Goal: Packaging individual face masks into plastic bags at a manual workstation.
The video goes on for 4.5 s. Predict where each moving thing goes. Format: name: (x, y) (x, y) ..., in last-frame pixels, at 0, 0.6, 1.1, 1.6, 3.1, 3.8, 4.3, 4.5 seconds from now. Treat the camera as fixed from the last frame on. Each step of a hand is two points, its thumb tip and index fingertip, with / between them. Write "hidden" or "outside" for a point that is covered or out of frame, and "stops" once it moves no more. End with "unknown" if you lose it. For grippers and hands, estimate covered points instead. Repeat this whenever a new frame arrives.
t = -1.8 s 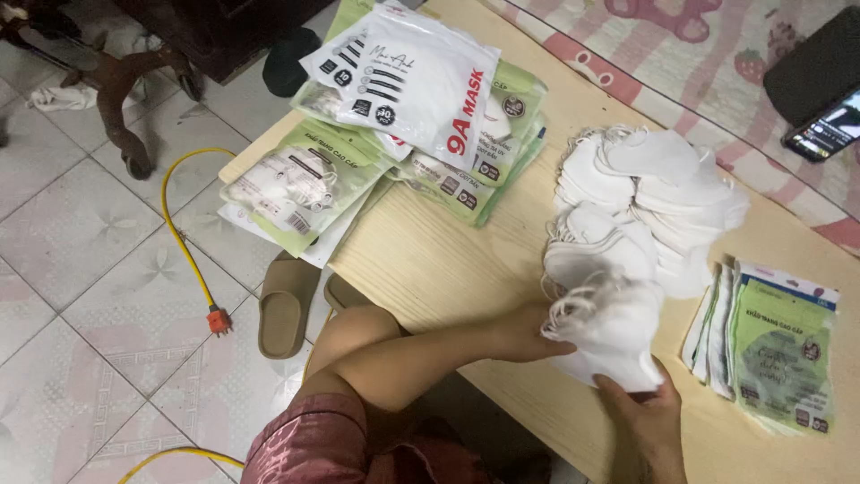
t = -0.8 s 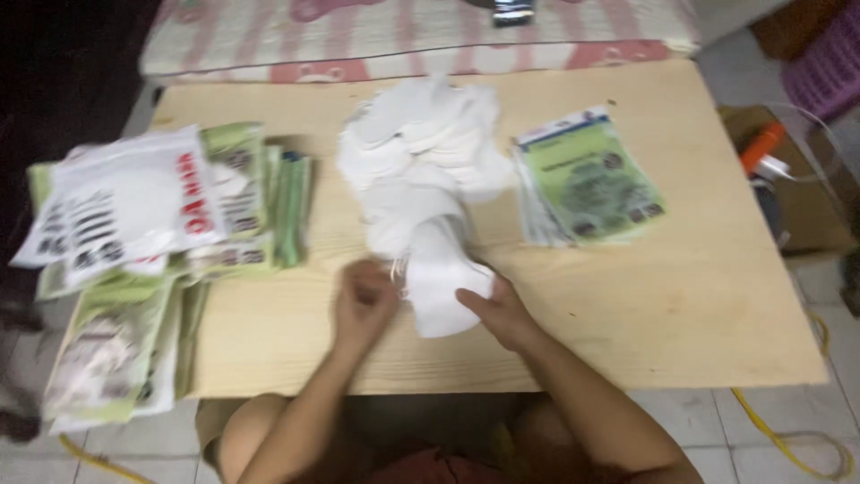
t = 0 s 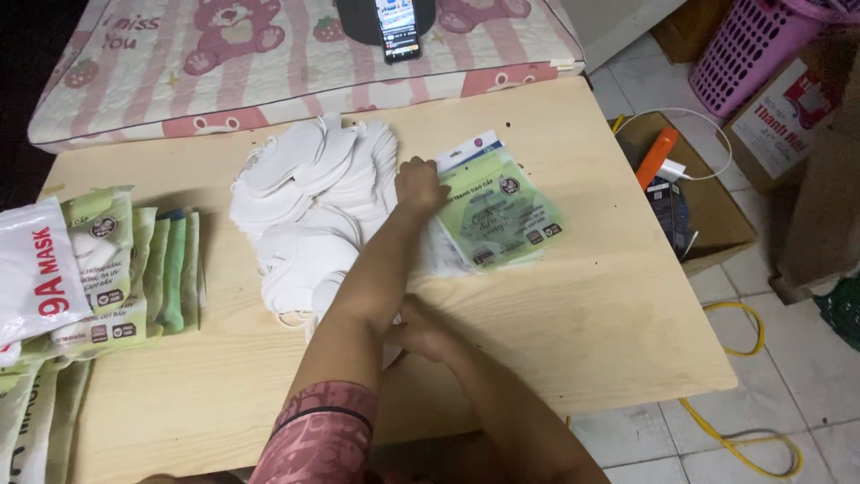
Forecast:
stack of white face masks: (390, 343) (366, 326) (364, 317) hidden (391, 312) (348, 350) (339, 389) (335, 390)
light green mask bag: (494, 210) (438, 160) (199, 362) (400, 243) (255, 372) (255, 379) (237, 387) (245, 386)
mint green Bao An bag: hidden hidden (91, 422) (417, 341) (451, 220) stops
left hand: (447, 188)/(432, 172) (372, 153)/(371, 146) (141, 291)/(150, 285) (301, 209)/(301, 199) (302, 444)/(305, 423) (305, 391)/(302, 376) (280, 384)/(276, 370) (299, 391)/(296, 373)
right hand: (377, 330)/(363, 301) (377, 322)/(376, 298) (371, 319)/(379, 295) (366, 323)/(381, 298) (399, 315)/(405, 290) (352, 346)/(361, 320) (353, 376)/(350, 361) (349, 379)/(345, 357)

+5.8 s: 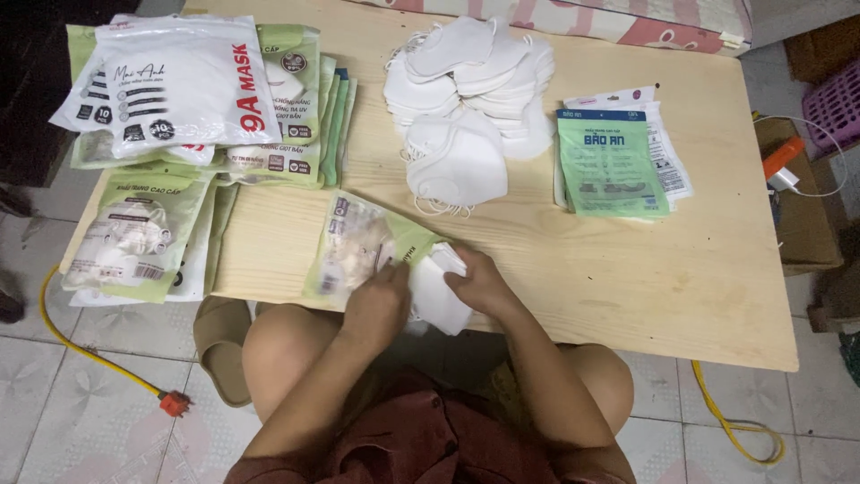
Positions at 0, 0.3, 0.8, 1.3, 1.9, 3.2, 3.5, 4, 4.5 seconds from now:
stack of white face masks: (433, 285) (415, 283) (397, 281) hidden hidden hidden hidden hidden hidden
light green mask bag: (370, 251) (381, 259) (396, 274) (432, 332) (430, 304) (345, 277) (127, 287) (145, 229) (143, 229)
left hand: (404, 287)/(407, 266) (430, 281)/(432, 257) (457, 310)/(458, 285) (431, 289)/(436, 295) (393, 280)/(403, 282) (357, 317)/(346, 301) (132, 318)/(132, 313) (148, 260)/(67, 286) (367, 194)/(350, 171)
right hand: (444, 271)/(436, 254) (428, 277)/(426, 262) (414, 275)/(412, 270) (429, 309)/(426, 300) (455, 282)/(475, 255) (419, 237)/(425, 226) (388, 245)/(387, 231) (426, 255)/(425, 243) (474, 179)/(500, 154)

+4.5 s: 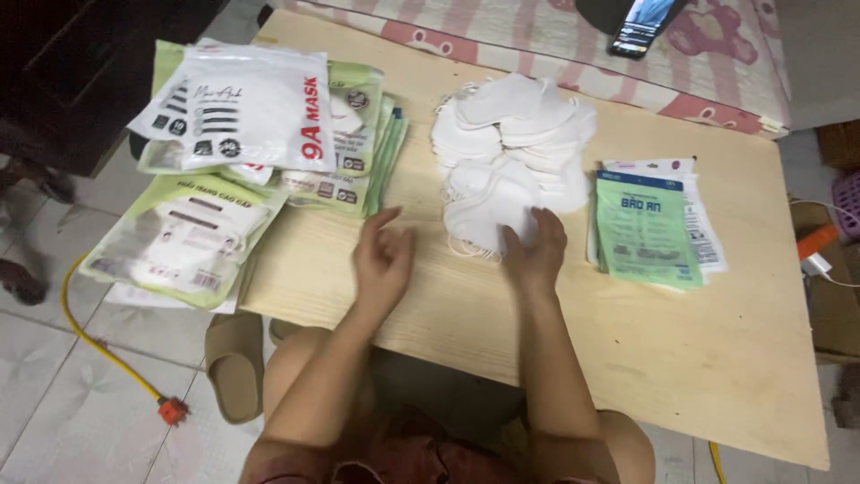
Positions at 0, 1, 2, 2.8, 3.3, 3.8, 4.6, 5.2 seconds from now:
stack of white face masks: hidden (486, 217) (472, 266) (462, 239) (475, 264) (471, 264) (469, 255) (474, 258)
white face mask: hidden hidden hidden hidden hidden hidden (526, 210) (483, 252)
left hand: (407, 233)/(395, 210) (453, 195)/(453, 193) (477, 231)/(484, 225) (444, 209)/(452, 206) (467, 229)/(477, 230) (475, 233)/(484, 234) (465, 225)/(472, 226) (464, 220)/(471, 222)
right hand: (508, 229)/(536, 209) (498, 225)/(534, 193) (488, 250)/(498, 237) (584, 216)/(595, 219) (491, 248)/(499, 238) (489, 234)/(493, 227) (543, 214)/(552, 216) (508, 244)/(519, 223)

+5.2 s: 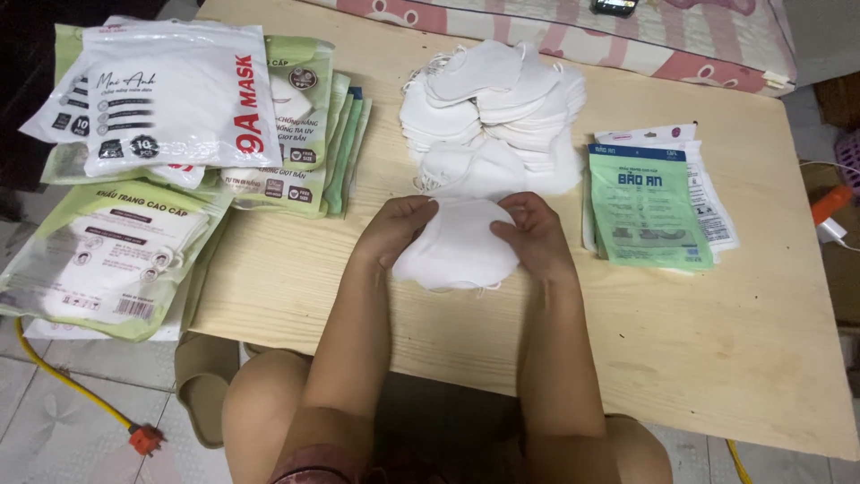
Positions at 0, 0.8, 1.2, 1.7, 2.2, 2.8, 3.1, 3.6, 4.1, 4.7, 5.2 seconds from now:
white face mask: hidden hidden (490, 185) (549, 181) (469, 231) hidden hidden hidden hidden hidden hidden
white face mask: hidden hidden hidden hidden hidden hidden (490, 174) (545, 169) (460, 233) hidden hidden
white face mask: hidden hidden hidden hidden hidden hidden hidden hidden hidden (484, 171) (518, 179)
right hand: (491, 228)/(502, 204) (506, 201)/(531, 190) (499, 208)/(525, 187) (588, 189)/(603, 192) (505, 210)/(515, 195) (510, 197)/(514, 196) (500, 207)/(531, 180) (589, 184)/(599, 187) (501, 209)/(505, 203) (505, 198)/(534, 180) (551, 187)/(563, 188)

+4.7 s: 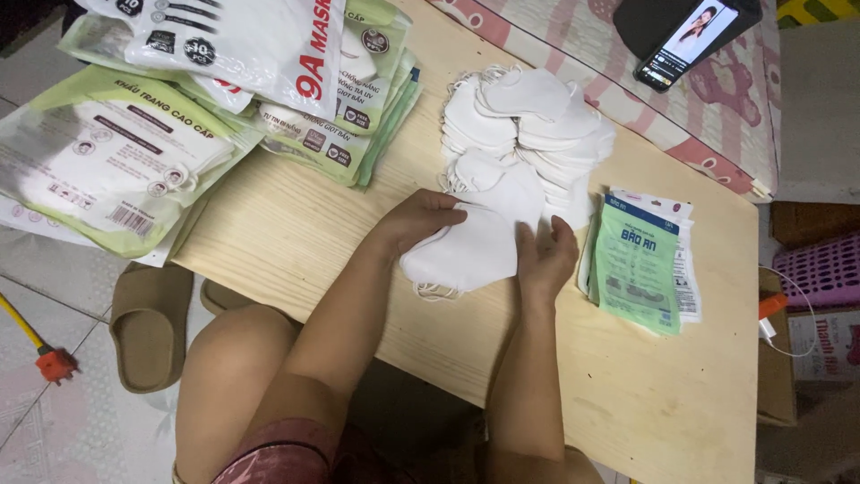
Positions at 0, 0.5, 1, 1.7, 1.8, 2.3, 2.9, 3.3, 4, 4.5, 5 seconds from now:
white face mask: (511, 195) (543, 213) (477, 250) hidden hidden hidden hidden hidden hidden hidden hidden
white face mask: hidden hidden hidden hidden hidden (507, 191) (579, 205) (522, 213) (471, 241) hidden hidden
right hand: (523, 227)/(555, 218) (571, 230)/(582, 234) (509, 237)/(516, 237) (499, 234)/(504, 237) (499, 232)/(502, 236) (521, 229)/(546, 224) (597, 230)/(600, 230) (543, 240)/(539, 230) (509, 248)/(506, 243) (503, 249)/(502, 250) (518, 231)/(550, 223)

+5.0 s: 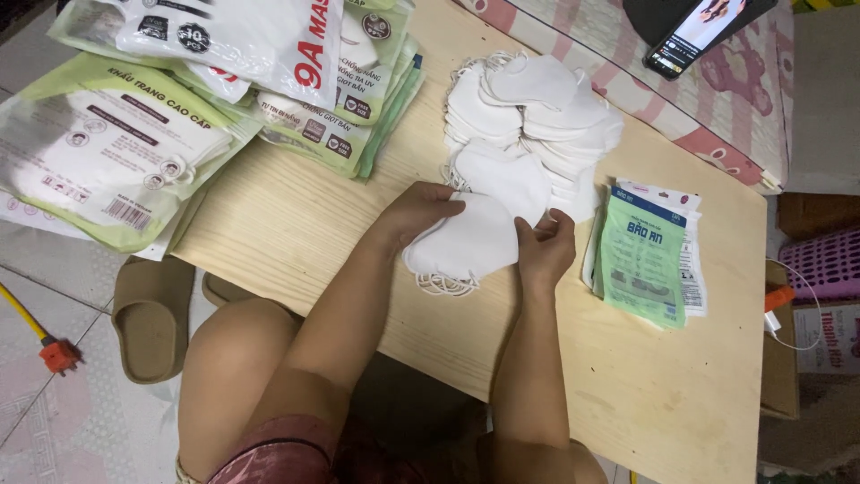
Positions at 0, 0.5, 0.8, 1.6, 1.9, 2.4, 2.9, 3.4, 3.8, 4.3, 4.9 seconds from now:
white face mask: (505, 181) (506, 183) (560, 192) (483, 220) hidden hidden hidden hidden hidden hidden hidden
white face mask: hidden hidden hidden hidden hidden (511, 176) (510, 177) (530, 183) (495, 217) (474, 226) hidden
left hand: (464, 207)/(468, 201) (464, 207)/(466, 202) (462, 207)/(463, 201) (465, 199)/(466, 197) (462, 204)/(464, 195) (462, 209)/(464, 197) (464, 209)/(467, 198) (463, 211)/(464, 201) (457, 203)/(458, 198) (463, 201)/(463, 195) (448, 178)/(445, 173)
right hand: (519, 222)/(553, 213) (525, 219)/(539, 218) (585, 218)/(601, 217) (506, 226)/(514, 210) (537, 217)/(555, 211) (519, 219)/(550, 207) (526, 218)/(556, 204) (553, 211)/(564, 211) (538, 221)/(540, 221) (504, 229)/(506, 226) (475, 232)/(483, 209)

